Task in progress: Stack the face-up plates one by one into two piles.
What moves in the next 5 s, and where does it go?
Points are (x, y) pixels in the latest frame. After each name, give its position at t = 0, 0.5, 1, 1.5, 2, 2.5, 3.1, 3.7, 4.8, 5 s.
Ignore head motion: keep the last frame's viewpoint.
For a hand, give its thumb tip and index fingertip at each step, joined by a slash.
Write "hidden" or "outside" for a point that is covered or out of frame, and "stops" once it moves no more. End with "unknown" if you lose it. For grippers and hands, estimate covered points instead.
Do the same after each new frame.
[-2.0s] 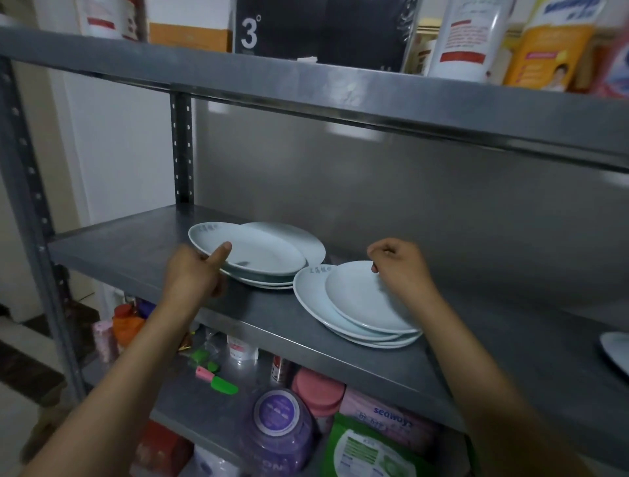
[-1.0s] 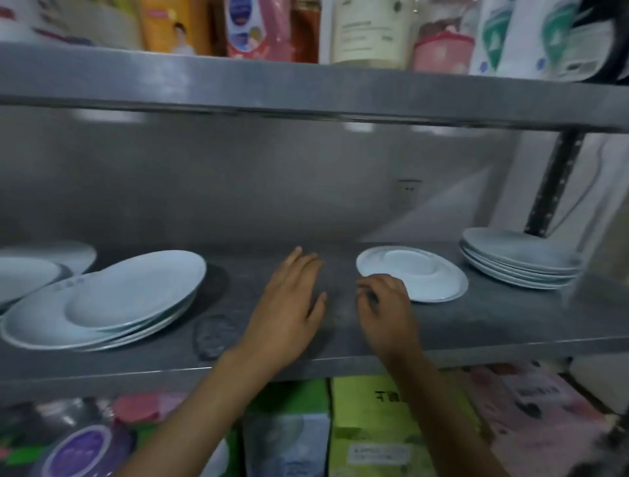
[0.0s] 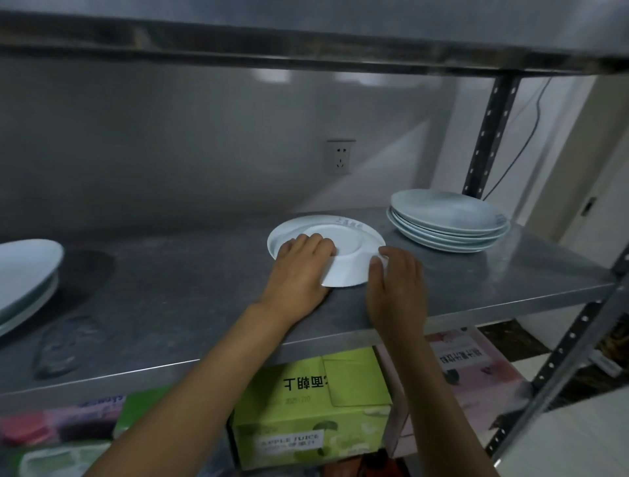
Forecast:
pale blue plate: (328, 251) (336, 234) (216, 201) (3, 231) outside outside outside stops
pale blue plate: (326, 244) (326, 244) (326, 244) (326, 244) (326, 244) (326, 244) (326, 244) (326, 244) (14, 213) outside
left hand: (333, 275)/(330, 257) (305, 250)/(324, 226) (113, 206)/(128, 204) outside outside outside (214, 253)/(218, 245) (324, 278)/(312, 281) outside outside
right hand: (377, 261)/(381, 253) (386, 262)/(389, 247) (250, 229)/(274, 213) (53, 239)/(36, 229) (7, 259)/outside (96, 267)/(72, 271) (313, 267)/(301, 262) (376, 283)/(369, 269) (60, 218)/(41, 218) outside

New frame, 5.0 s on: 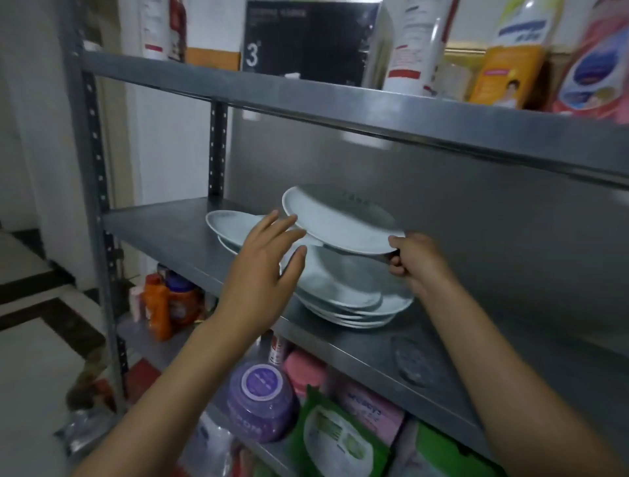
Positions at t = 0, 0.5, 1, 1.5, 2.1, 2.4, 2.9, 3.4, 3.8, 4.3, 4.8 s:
pale blue plate: (343, 219) (291, 218) (284, 229) (294, 227) stops
pale blue plate: outside outside outside outside outside outside outside outside outside (489, 237) (257, 196)
left hand: (304, 246)/(304, 230) (226, 234)/(227, 217) (238, 231)/(243, 221) (271, 228)/(280, 214) (504, 342)/(513, 316) outside outside outside outside (454, 258)/(452, 254) (245, 217)/(244, 213)
right hand: (390, 242)/(390, 243) (328, 218)/(326, 218) (322, 235)/(318, 235) (349, 216)/(346, 210) (574, 356)/(577, 339) outside outside outside outside (474, 310)/(471, 310) (329, 247)/(326, 249)

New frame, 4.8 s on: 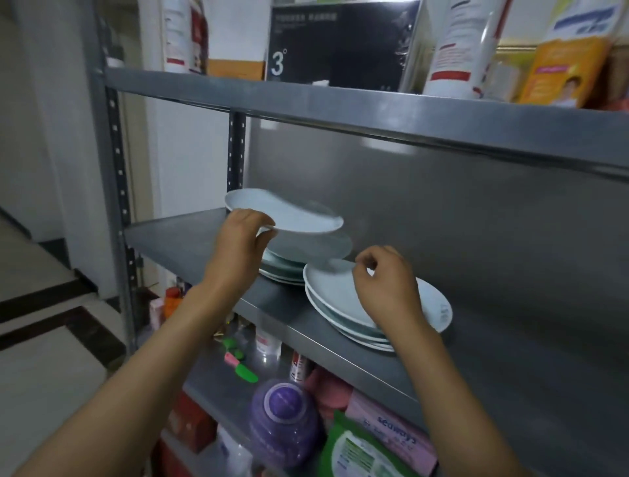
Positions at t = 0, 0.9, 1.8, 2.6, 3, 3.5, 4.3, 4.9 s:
pale blue plate: (284, 210) (292, 239) hidden hidden hidden (299, 242) stops
pale blue plate: outside outside outside outside outside (609, 322) (419, 288) (411, 296)
left hand: (270, 233)/(269, 228) (287, 249)/(294, 236) outside outside outside (588, 344)/(592, 310) (406, 312)/(408, 307) (440, 340)/(429, 316)
right hand: (361, 264)/(357, 266) (401, 273)/(394, 274) outside outside outside outside (507, 321)/(503, 302) (540, 353)/(536, 338)

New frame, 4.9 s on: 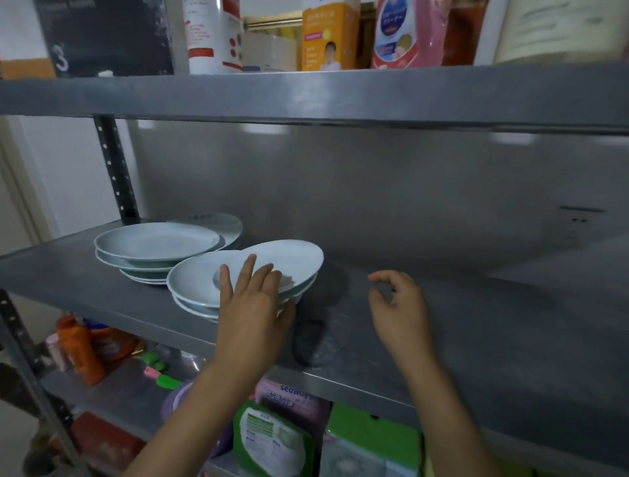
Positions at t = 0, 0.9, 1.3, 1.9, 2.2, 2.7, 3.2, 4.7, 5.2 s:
pale blue plate: outside outside outside (521, 242) (337, 216) (190, 201) (208, 226) stops
left hand: (288, 303)/(278, 283) outside outside (470, 270)/(466, 244) (308, 242)/(300, 234) (160, 230)/(151, 228) (184, 237)/(180, 238) (484, 290)/(500, 250) outside
right hand: (375, 292)/(367, 280) outside outside (536, 280)/(538, 271) (350, 251)/(346, 236) (291, 243)/(283, 225) (316, 266)/(308, 251) (557, 301)/(553, 282) outside

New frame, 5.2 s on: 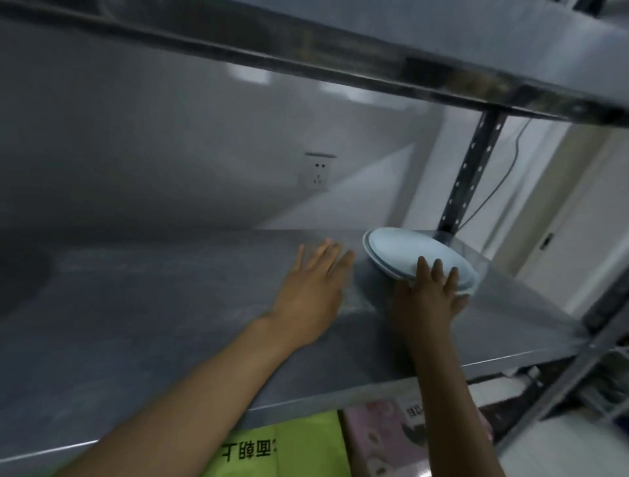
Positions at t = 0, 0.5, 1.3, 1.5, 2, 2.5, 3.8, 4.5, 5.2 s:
pale blue plate: (421, 256) (421, 261) outside outside outside outside hidden outside outside
pale blue plate: hidden hidden (406, 253) (406, 253) (406, 253) (406, 253) (406, 253) (307, 217) outside
left hand: (335, 291)/(343, 261) (325, 293)/(333, 270) outside outside outside outside (350, 319)/(350, 294) (278, 270)/(278, 228) unknown
right hand: (404, 282)/(422, 260) (418, 283)/(405, 283) outside outside outside outside (423, 294)/(426, 264) (321, 261)/(310, 255) unknown

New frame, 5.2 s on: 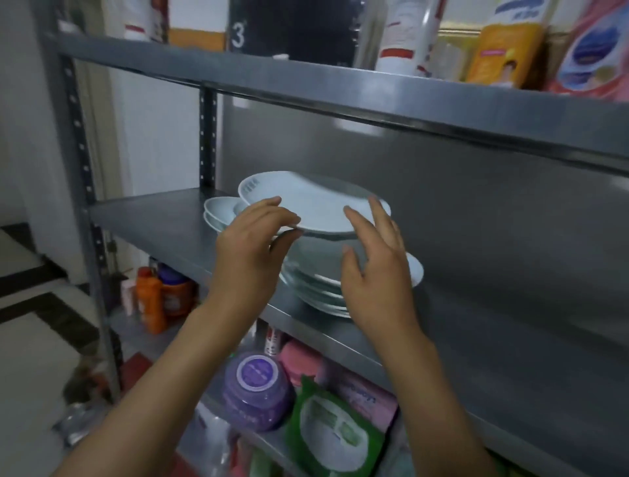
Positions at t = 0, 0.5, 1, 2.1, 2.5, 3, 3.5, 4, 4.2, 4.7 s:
pale blue plate: (313, 203) (262, 198) (262, 210) hidden hidden hidden hidden (282, 215) stops
pale blue plate: outside outside outside outside outside outside outside outside (549, 293) (402, 241)
left hand: (295, 229)/(292, 222) (245, 218)/(246, 212) (246, 225)/(249, 220) outside outside outside outside outside/(616, 367) (539, 346)/(523, 326) (394, 272)/(390, 267)
right hand: (352, 246)/(343, 206) (326, 246)/(316, 225) (343, 248)/(325, 230) outside outside outside outside outside (566, 355)/(573, 343) (461, 309)/(466, 280)

